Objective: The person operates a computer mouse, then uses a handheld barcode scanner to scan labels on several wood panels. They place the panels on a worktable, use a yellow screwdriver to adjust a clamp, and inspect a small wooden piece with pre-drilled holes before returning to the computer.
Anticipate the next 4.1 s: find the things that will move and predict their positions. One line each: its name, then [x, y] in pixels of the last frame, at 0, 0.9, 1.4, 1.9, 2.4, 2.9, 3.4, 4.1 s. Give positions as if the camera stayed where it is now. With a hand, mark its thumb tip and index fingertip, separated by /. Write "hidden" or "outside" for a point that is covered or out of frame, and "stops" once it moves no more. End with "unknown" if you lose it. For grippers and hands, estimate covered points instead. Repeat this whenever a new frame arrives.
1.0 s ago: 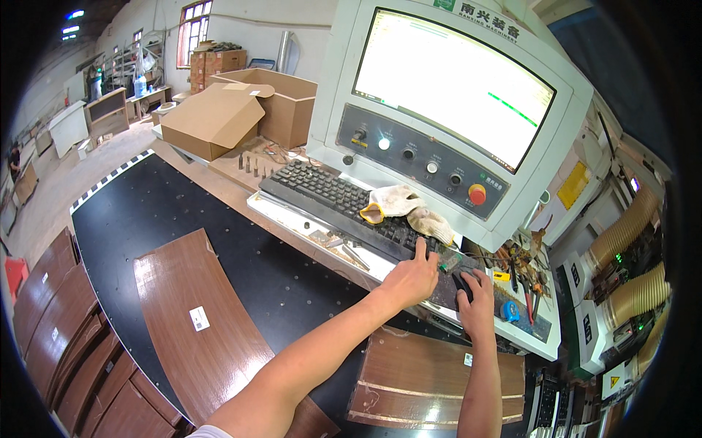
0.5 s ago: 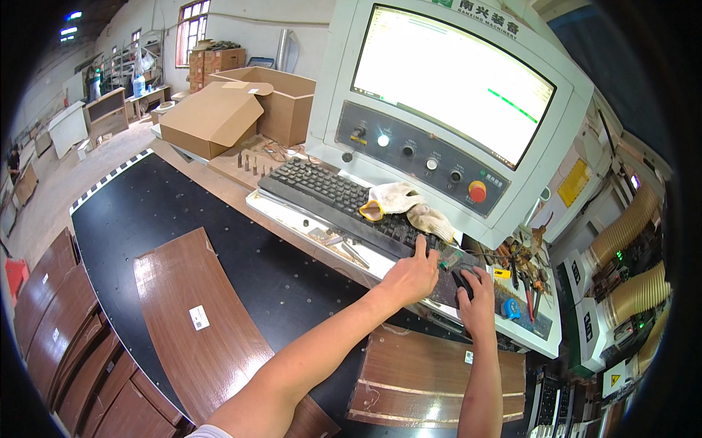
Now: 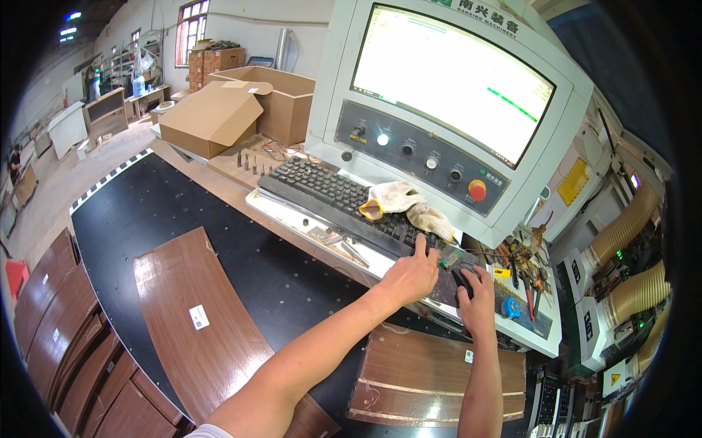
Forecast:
left hand: [435, 271]/[429, 256] [436, 270]/[429, 256] [436, 270]/[429, 256] [436, 271]/[429, 256] [436, 271]/[428, 257] [436, 271]/[428, 256] [427, 297]/[424, 287] outside

